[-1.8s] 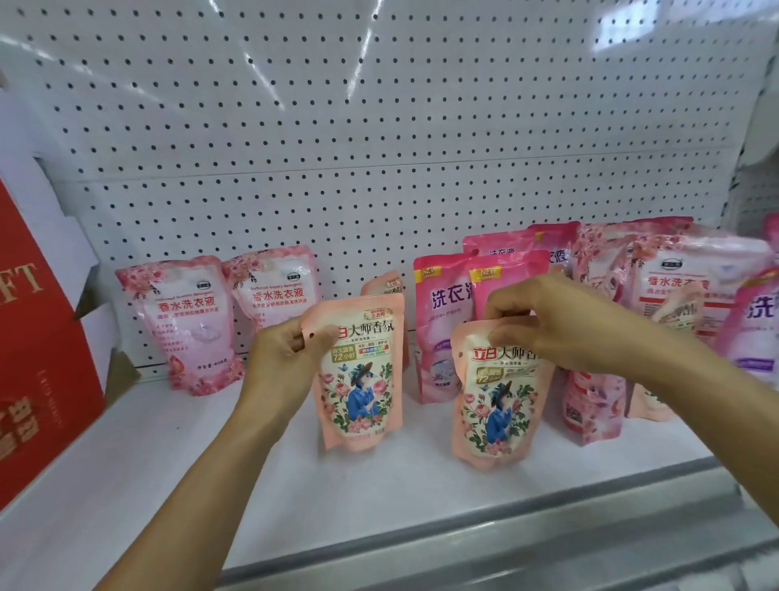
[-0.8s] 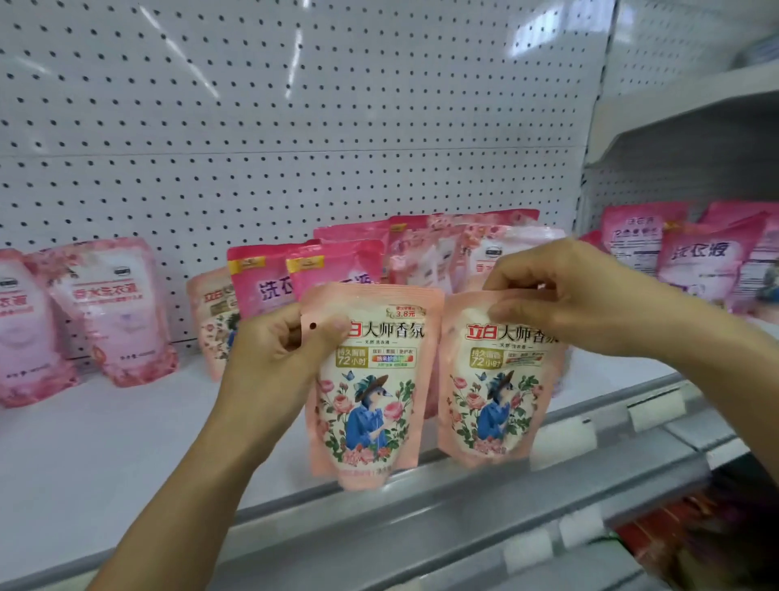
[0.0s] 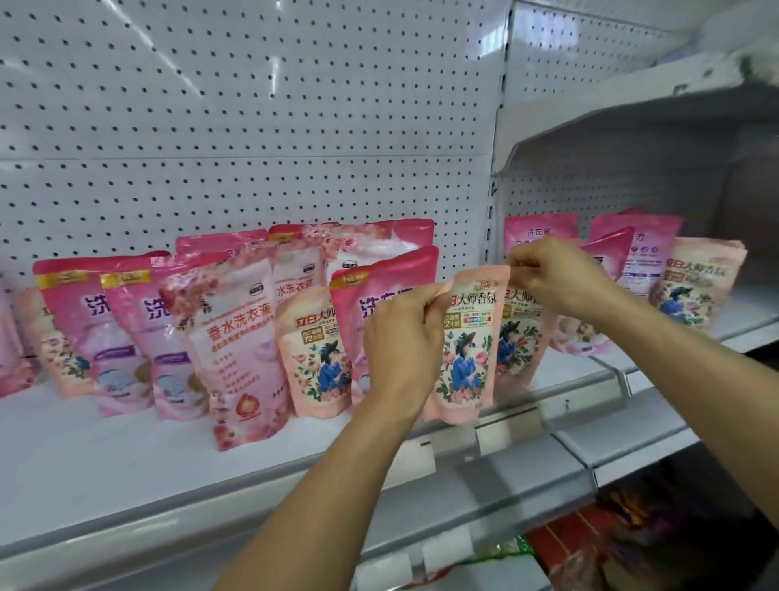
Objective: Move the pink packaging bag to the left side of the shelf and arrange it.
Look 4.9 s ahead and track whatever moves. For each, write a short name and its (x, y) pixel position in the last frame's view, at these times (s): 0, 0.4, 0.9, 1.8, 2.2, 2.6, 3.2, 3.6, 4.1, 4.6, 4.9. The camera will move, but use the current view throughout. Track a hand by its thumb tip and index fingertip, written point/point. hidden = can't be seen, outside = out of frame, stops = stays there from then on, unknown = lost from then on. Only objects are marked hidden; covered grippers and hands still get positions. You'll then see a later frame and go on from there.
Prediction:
peach detergent pouch with lady illustration: (467, 346) (456, 350) (486, 352) (463, 342) (463, 342) hidden hidden hidden hidden hidden hidden
peach detergent pouch with lady illustration: (55, 344) (55, 344) (55, 344) (55, 344) (55, 344) (55, 344) outside outside outside stops
bright pink detergent pouch: (95, 333) (95, 333) (95, 333) (95, 333) (95, 333) (95, 333) (88, 331) (69, 331) (62, 327) (39, 315) (28, 302)
bright pink detergent pouch: (158, 341) (158, 341) (158, 341) (158, 341) (158, 341) (158, 341) (158, 341) (158, 341) (139, 330) (158, 330) (130, 326)
left hand: (447, 289)/(455, 296) (446, 297)/(451, 307) (382, 331)/(373, 319) (307, 357)/(301, 335) (88, 365)/(83, 344) (33, 313)/(4, 290) outside outside (4, 242)/(19, 236) (70, 275)/(47, 279) (64, 269)/(42, 274)
right hand: (501, 274)/(511, 287) (490, 258)/(478, 245) (499, 298)/(504, 299) (456, 289)/(471, 265) (263, 201)/(262, 198) (86, 265)/(85, 240) (77, 276)/(100, 273) (78, 287)/(96, 285) (114, 273)/(139, 268) (183, 291)/(185, 282) (168, 281)/(167, 274)

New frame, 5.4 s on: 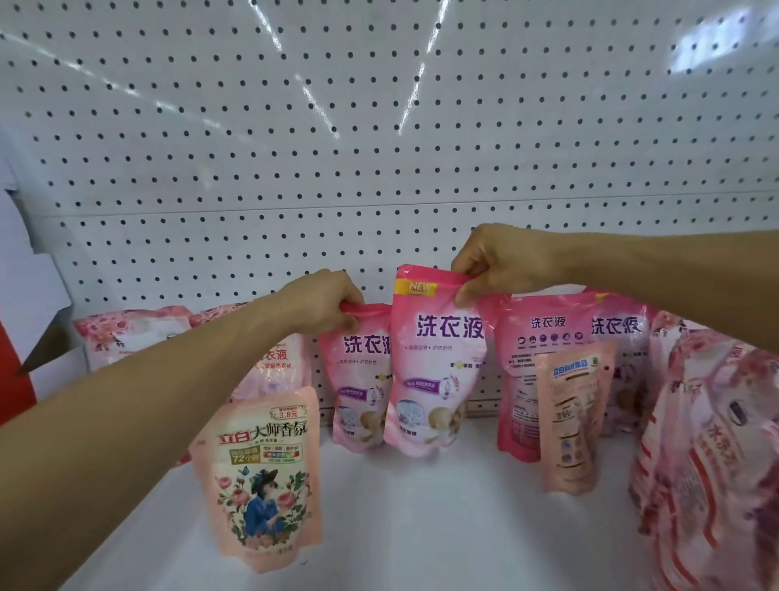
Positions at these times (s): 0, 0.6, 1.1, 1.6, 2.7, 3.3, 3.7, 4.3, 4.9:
peach detergent pouch with lady illustration: (573, 417) (573, 417) (573, 417) (573, 417) (493, 452) (445, 464) (430, 471) (388, 491) (324, 524)
bright pink detergent pouch: (360, 378) (378, 373) (385, 374) (389, 359) stops
bright pink detergent pouch: (437, 362) (478, 368) (481, 369) (490, 369) stops
bright pink detergent pouch: (532, 366) (532, 366) (532, 366) (532, 366) (582, 377) (557, 417) (562, 447) (551, 424) (418, 426)
left hand: (354, 325)/(346, 330) (365, 316)/(355, 321) (411, 330)/(393, 330) (433, 300)/(426, 284) (476, 391)/(473, 404) (420, 405)/(412, 423) (405, 412)/(404, 431) (362, 439)/(361, 459) (276, 466)/(285, 478)
right hand: (456, 304)/(462, 307) (485, 318)/(488, 318) (501, 318)/(486, 308) (604, 296)/(600, 288) (557, 346)/(543, 340) (549, 343)/(536, 344) (521, 353)/(557, 362) (561, 364)/(547, 332) (426, 351)/(423, 356)

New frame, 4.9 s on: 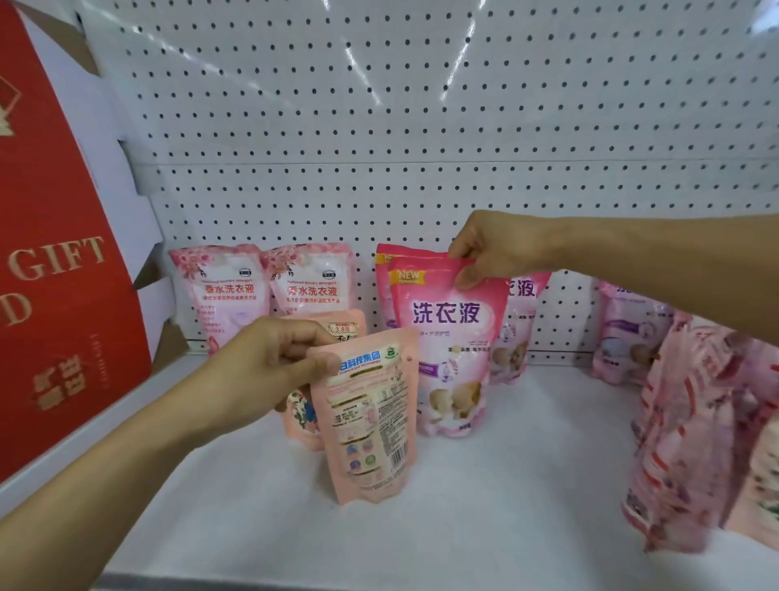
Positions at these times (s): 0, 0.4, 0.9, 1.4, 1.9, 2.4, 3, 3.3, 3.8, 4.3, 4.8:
peach detergent pouch with lady illustration: (310, 396) (310, 396) (310, 396) (319, 384) (403, 418) outside hidden outside outside outside outside
peach detergent pouch with lady illustration: (368, 416) (369, 414) (367, 423) (426, 451) (590, 465) hidden hidden hidden outside outside outside
bright pink detergent pouch: (448, 345) (432, 336) (423, 320) (423, 320) (423, 320) (423, 320) hidden hidden hidden hidden hidden
left hand: (337, 357)/(344, 365) (343, 353)/(347, 367) (351, 360)/(357, 364) (305, 361)/(306, 346) (397, 367)/(400, 364) outside unknown
right hand: (459, 286)/(457, 288) (443, 286)/(437, 290) (379, 364)/(360, 336) (434, 372)/(440, 389) (597, 345)/(564, 368) unknown

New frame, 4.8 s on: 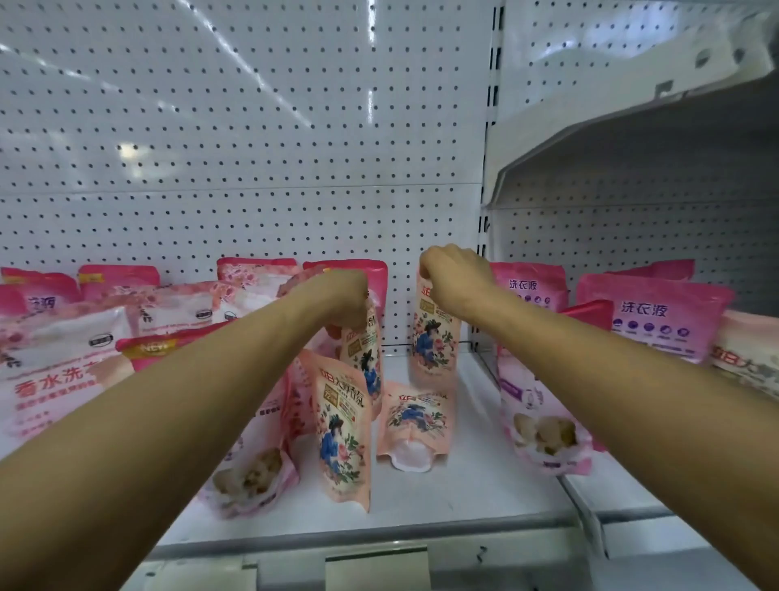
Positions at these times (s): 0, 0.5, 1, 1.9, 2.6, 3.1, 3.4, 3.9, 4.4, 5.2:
peach detergent pouch with lady illustration: (341, 429) (341, 429) (345, 444) (362, 425) (384, 452) stops
peach detergent pouch with lady illustration: (416, 424) (416, 424) (421, 456) (443, 393) (439, 406) stops
peach detergent pouch with lady illustration: (364, 353) (374, 329) (374, 329) (374, 329) (374, 329) (374, 329) (374, 329) (374, 329) (374, 329) hidden
peach detergent pouch with lady illustration: (435, 327) (420, 305) stops
bright pink detergent pouch: (548, 396) (548, 396) (548, 396) (548, 396) (548, 396) (569, 390) (555, 380) (556, 380) (577, 378) (720, 560)
bright pink detergent pouch: (651, 327) (651, 327) (651, 327) (651, 327) (651, 327) (632, 364) (631, 371) (623, 382) (656, 392) outside
left hand: (356, 324)/(355, 308) (412, 355)/(409, 336) (397, 423)/(396, 358) (390, 365)/(396, 359) (484, 369)/(467, 297) (551, 328)/(542, 329) (536, 308)/(525, 316) (542, 314)/(526, 326) (569, 303)/(557, 313) (721, 350)/(641, 373)
right hand: (449, 281)/(429, 271) (416, 347)/(419, 332) (397, 451)/(439, 413) (448, 390)/(459, 379) (492, 412)/(499, 378) (653, 300)/(651, 286) (654, 297)/(650, 295) (656, 299)/(613, 305) (681, 316)/(670, 314) outside

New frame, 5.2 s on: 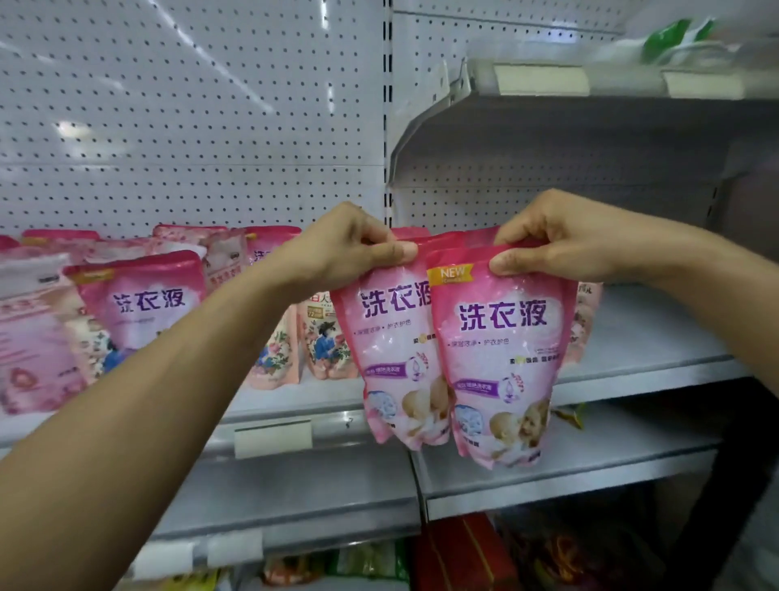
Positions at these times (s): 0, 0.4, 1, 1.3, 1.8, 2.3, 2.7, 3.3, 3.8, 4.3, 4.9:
bright pink detergent pouch: (396, 341) (205, 431) outside outside outside outside outside outside outside outside outside
bright pink detergent pouch: (502, 353) (351, 416) outside outside outside outside (15, 297) (21, 307) stops
left hand: (422, 246)/(405, 271) (223, 308)/(229, 340) outside outside outside outside outside outside outside outside outside
right hand: (487, 265)/(493, 282) (324, 323)/(329, 336) outside outside outside outside outside outside outside outside outside

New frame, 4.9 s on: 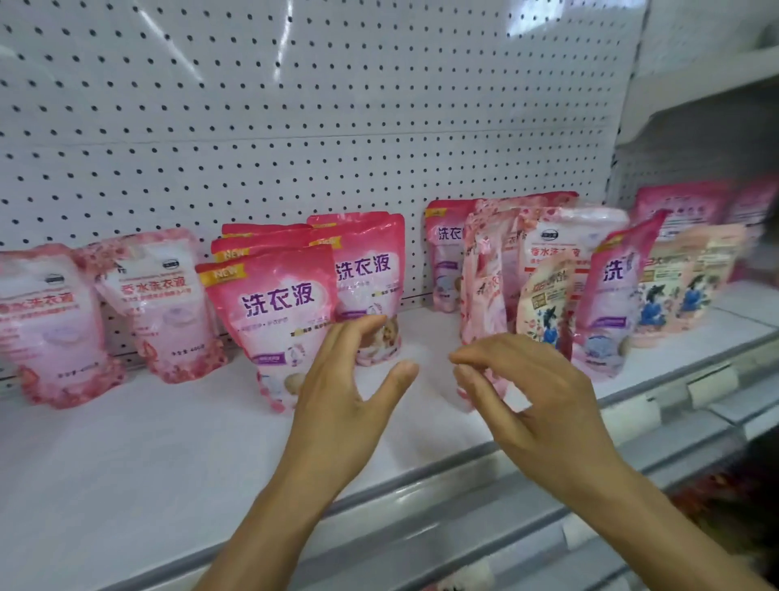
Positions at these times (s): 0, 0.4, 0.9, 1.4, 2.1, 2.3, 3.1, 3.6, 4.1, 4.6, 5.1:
pale pink floral detergent pouch: (484, 305) (484, 305) (491, 316) (406, 342) outside outside outside outside outside outside outside
pale pink floral detergent pouch: hidden (557, 254) (496, 247) (485, 283) (241, 385) (112, 431) (86, 401) (136, 348) (146, 332) (153, 356) (138, 356)
left hand: (416, 366)/(393, 318) (537, 274)/(472, 234) (495, 246)/(487, 261) (392, 252)/(395, 266) outside outside outside outside outside outside outside
right hand: (465, 367)/(454, 360) (631, 306)/(612, 308) (513, 218)/(491, 203) (472, 210)/(488, 212) (219, 255)/(229, 267) (92, 274)/(100, 287) (44, 306)/(57, 307) (93, 272)/(117, 269) (112, 262)/(125, 264) (119, 276)/(120, 285) (105, 277)/(108, 278)

